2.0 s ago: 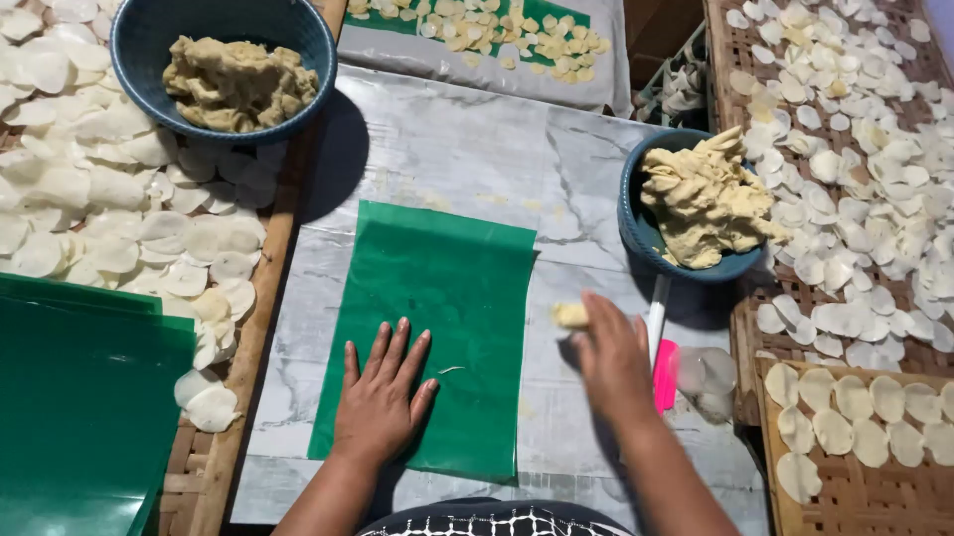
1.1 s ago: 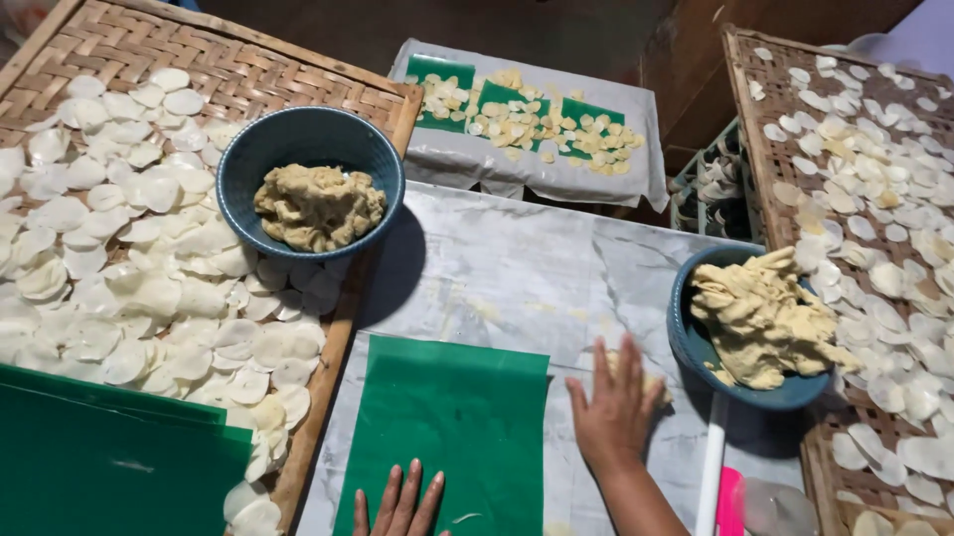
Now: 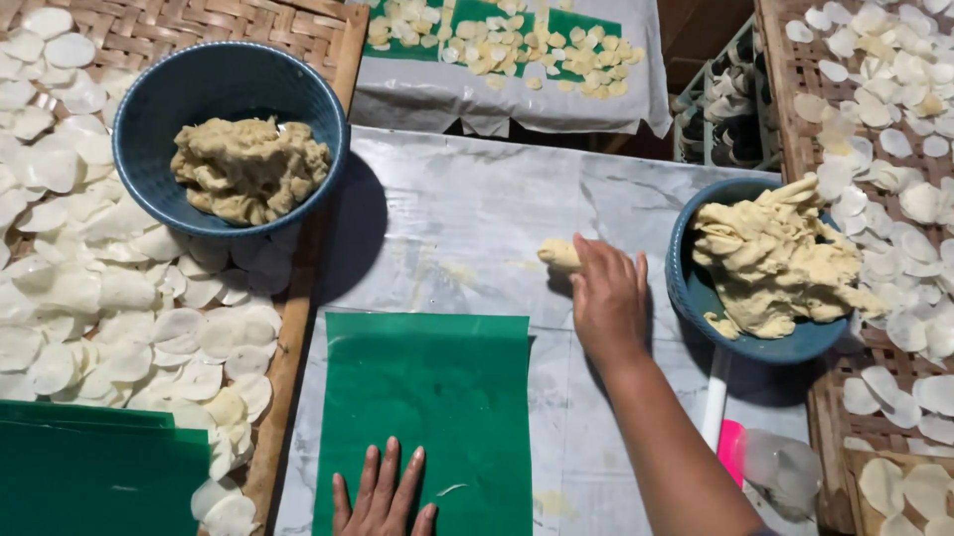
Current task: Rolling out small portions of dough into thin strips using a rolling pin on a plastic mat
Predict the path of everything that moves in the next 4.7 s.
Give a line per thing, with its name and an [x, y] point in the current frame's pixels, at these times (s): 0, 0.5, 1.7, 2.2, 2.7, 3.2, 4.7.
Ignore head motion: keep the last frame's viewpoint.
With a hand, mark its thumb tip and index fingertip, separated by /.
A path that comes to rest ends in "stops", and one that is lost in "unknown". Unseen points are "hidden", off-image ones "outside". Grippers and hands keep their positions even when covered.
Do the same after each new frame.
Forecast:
small pale dough log: [577, 259] [558, 260] [459, 307] [427, 298] [475, 247] [610, 430] [593, 473]
small green plastic mat: [425, 444] [425, 444] [425, 444] [425, 444] [425, 444] [421, 458] [434, 410]
left hand: [435, 504]/[417, 455] [434, 506]/[416, 454] [439, 510]/[422, 459] [440, 510]/[421, 460] [440, 519]/[422, 464] [428, 489]/[407, 435] [436, 453]/[432, 408]
right hand: [577, 283]/[576, 239] [520, 263]/[549, 218] [423, 344]/[425, 291] [377, 325]/[390, 275] [485, 265]/[473, 237] [619, 453]/[612, 410] [608, 490]/[594, 453]

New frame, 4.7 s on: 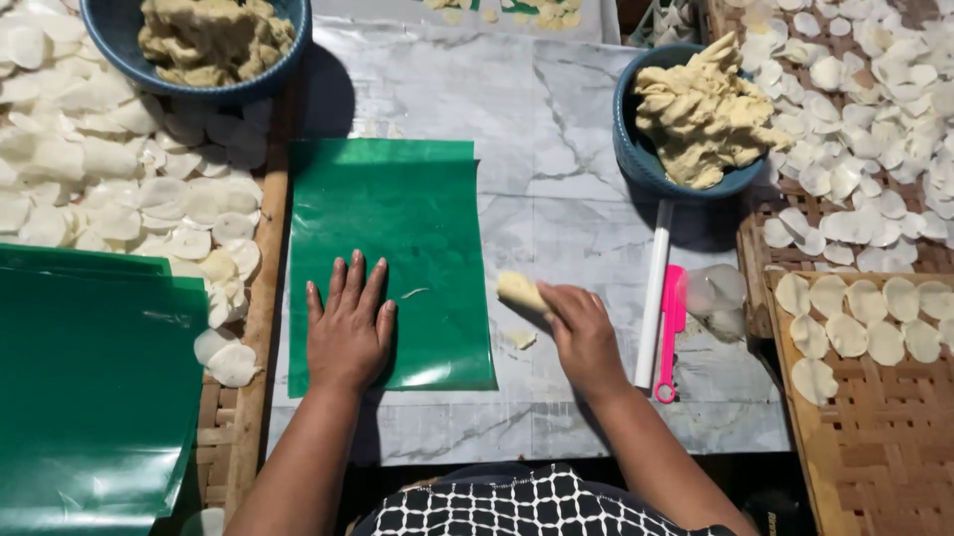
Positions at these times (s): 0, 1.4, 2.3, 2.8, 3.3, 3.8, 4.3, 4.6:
small pale dough log: [535, 298] [577, 251] [536, 250] [536, 250] [532, 245] [509, 256] [494, 266] [496, 273]
small green plastic mat: [388, 265] [384, 257] [523, 257] [519, 255] [521, 262] stops
left hand: [392, 304]/[385, 263] [389, 295]/[378, 253] [495, 307]/[477, 264] [487, 357]/[466, 305] [493, 377]/[458, 311] [493, 372]/[459, 306] stops
right hand: [549, 318]/[536, 285] [566, 267]/[584, 238] [622, 158]/[645, 152] [555, 236]/[558, 224] [464, 334]/[480, 290] [511, 261]/[541, 207] [466, 296]/[487, 243] [637, 329]/[659, 302]

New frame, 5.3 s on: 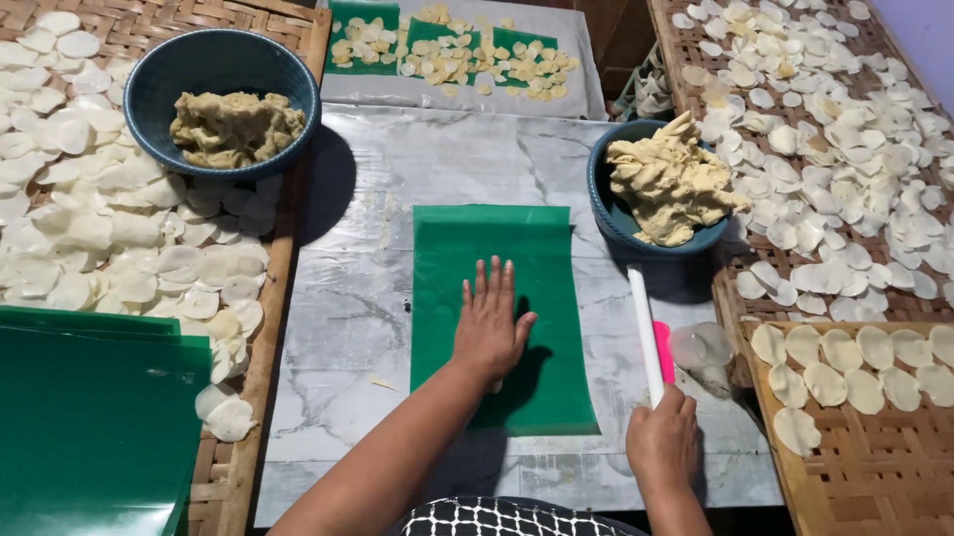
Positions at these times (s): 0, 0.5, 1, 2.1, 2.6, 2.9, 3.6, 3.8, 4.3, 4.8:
white rolling pin: [648, 350] [527, 319] [521, 320] [494, 330] [491, 314] [501, 356] [487, 310] [492, 283] [506, 278] [505, 287]
left hand: [532, 314]/[505, 266] [460, 279]/[444, 235] [463, 308]/[452, 265] [457, 307]/[444, 273] [492, 412]/[445, 354] [472, 370]/[460, 323] [489, 441]/[475, 383] [485, 420]/[469, 360] [464, 271]/[457, 239] [466, 281]/[454, 239]
right hand: [647, 408]/[666, 391] [559, 338]/[544, 311] [519, 335]/[540, 313] [514, 323]/[536, 287] [533, 338]/[522, 311] [536, 374]/[528, 337] [536, 331]/[522, 301] [528, 298]/[511, 271] [521, 293]/[526, 250] [511, 292]/[520, 260]

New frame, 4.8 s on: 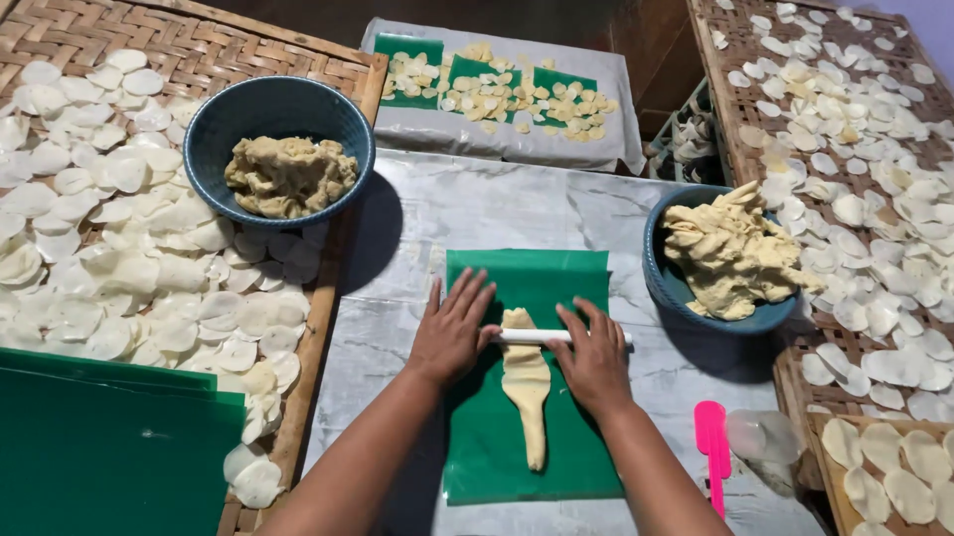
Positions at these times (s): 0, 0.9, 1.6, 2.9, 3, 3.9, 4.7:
white rolling pin: [543, 337] [541, 351] [524, 359] [517, 350] [515, 337] [495, 383] [498, 355]
left hand: [503, 328]/[492, 284] [482, 353]/[493, 327] [489, 328]/[480, 287] [504, 464]/[477, 399] [504, 464]/[477, 399] [502, 472]/[510, 440] [488, 484]/[498, 463]
right hand: [547, 341]/[558, 307] [714, 238]/[771, 228] [546, 348]/[560, 313] [453, 341]/[460, 285] [456, 315]/[467, 261] [491, 397]/[513, 341] [487, 326]/[519, 278]

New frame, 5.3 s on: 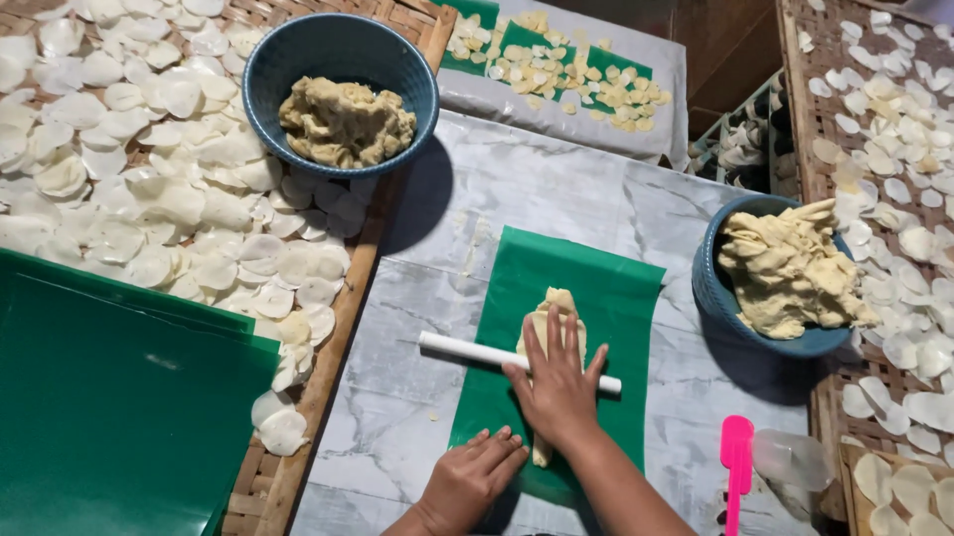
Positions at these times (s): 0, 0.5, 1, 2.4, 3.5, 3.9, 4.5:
white rolling pin: [522, 362] [528, 334] [527, 359] [510, 385] [523, 390] [541, 349] [534, 353]
left hand: [511, 467]/[523, 447] [512, 467]/[525, 444] [512, 460]/[526, 433] [526, 488]/[530, 441] [501, 390]/[504, 373] [519, 318]/[510, 279] [483, 485]/[499, 460]
right hand: [508, 365]/[531, 320] [534, 306]/[577, 263] [584, 393]/[565, 360] [562, 422]/[544, 384] [574, 413]/[570, 385] [567, 351]/[591, 314] [511, 362]/[531, 316]

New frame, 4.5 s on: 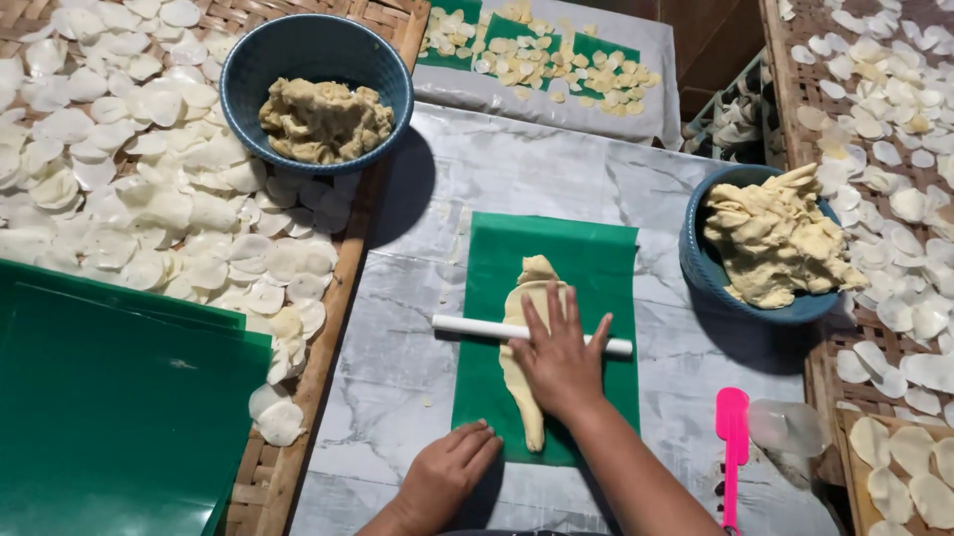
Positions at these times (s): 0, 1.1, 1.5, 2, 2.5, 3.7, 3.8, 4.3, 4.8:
white rolling pin: [532, 335] [551, 255] [546, 274] [556, 243] [563, 223] [549, 188] [545, 175] [545, 237] [542, 229]
left hand: [485, 463]/[499, 438] [479, 437]/[487, 435] [479, 437]/[488, 435] [483, 446]/[486, 439] [483, 454]/[487, 446] [483, 441]/[485, 440] stops
right hand: [510, 344]/[528, 299] [506, 234]/[526, 197] [490, 289]/[512, 241] [513, 217]/[549, 171] [547, 177]/[567, 157] [558, 226]/[563, 219] [562, 223]/[566, 212] [563, 257]/[559, 226] [558, 230]/[561, 207]

